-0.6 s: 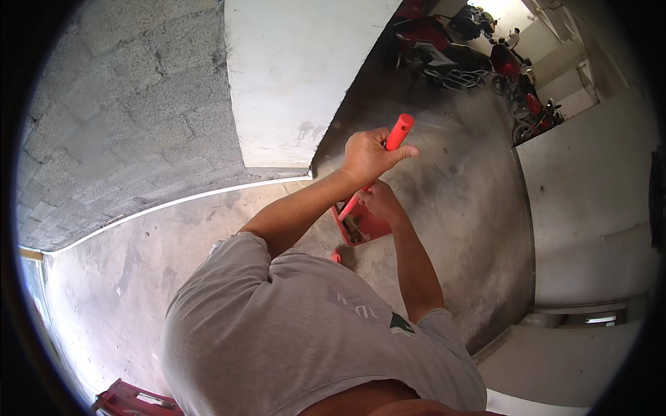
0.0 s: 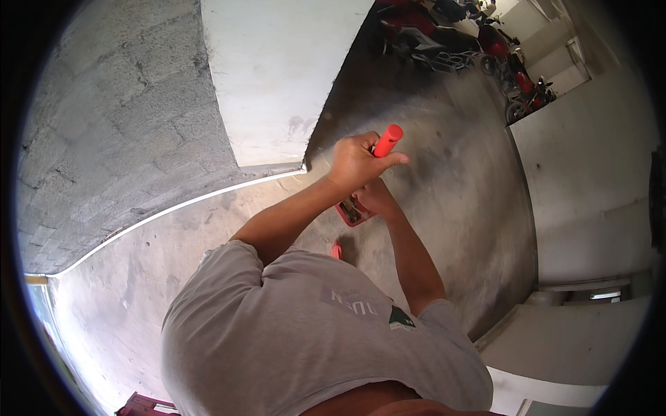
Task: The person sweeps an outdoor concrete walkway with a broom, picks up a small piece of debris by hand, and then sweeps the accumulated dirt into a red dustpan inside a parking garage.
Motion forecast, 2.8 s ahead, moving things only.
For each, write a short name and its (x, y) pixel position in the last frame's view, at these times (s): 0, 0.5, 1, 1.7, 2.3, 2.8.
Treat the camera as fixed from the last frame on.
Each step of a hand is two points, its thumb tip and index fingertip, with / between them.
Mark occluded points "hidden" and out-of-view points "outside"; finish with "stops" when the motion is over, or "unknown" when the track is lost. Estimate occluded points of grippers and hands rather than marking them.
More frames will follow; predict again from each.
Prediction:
red long-handled dustpan: (356, 206) (356, 209) (365, 211) (372, 217) (367, 216) (365, 216)
left hand: (403, 160)/(375, 156) (400, 170)/(376, 163) (360, 147)/(371, 143) (394, 165)/(389, 159) (390, 173)/(385, 169) (387, 169)/(380, 160)
right hand: (354, 185)/(352, 177) (355, 180)/(354, 167) (353, 196)/(355, 195) (356, 202)/(359, 202) (349, 204)/(351, 203) (348, 206)/(350, 204)

